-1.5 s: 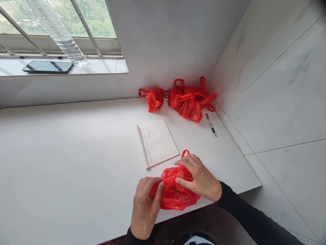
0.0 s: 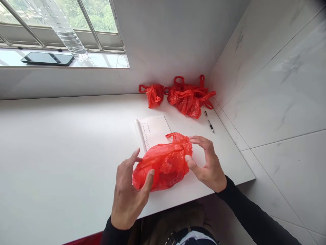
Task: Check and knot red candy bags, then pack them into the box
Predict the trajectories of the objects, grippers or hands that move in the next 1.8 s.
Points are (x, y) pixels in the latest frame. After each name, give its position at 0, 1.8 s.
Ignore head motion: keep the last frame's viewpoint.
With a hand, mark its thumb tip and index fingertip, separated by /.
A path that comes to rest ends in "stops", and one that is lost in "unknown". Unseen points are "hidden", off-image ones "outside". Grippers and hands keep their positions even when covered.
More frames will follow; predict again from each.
red plastic candy bag: (163, 165) (143, 209)
right hand: (188, 156)/(189, 143) (177, 193)/(181, 191)

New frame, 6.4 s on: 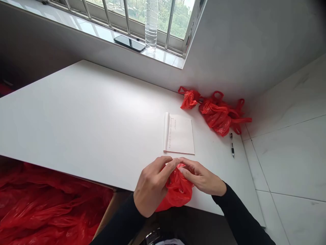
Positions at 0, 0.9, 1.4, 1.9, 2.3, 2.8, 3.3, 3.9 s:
red plastic candy bag: (176, 189) (178, 180) (85, 210) outside outside outside outside outside
left hand: (168, 169)/(182, 161) (164, 191)/(169, 170) (58, 235)/(52, 225) outside outside outside outside outside
right hand: (180, 167)/(172, 170) (199, 159)/(198, 160) unknown

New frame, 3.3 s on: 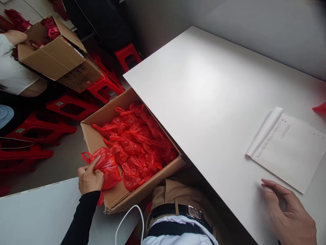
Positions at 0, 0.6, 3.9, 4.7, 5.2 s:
red plastic candy bag: (106, 168) (126, 172) hidden hidden hidden
small red plastic candy bag: (321, 109) (321, 109) (272, 191) (251, 153) (249, 157)
left hand: (103, 168)/(99, 164) (133, 173)/(130, 169) (274, 191)/(278, 182) (256, 160)/(266, 135) (258, 149)/(263, 127)
right hand: (265, 188)/(263, 183) (264, 190)/(262, 185) outside (324, 206)/outside outside

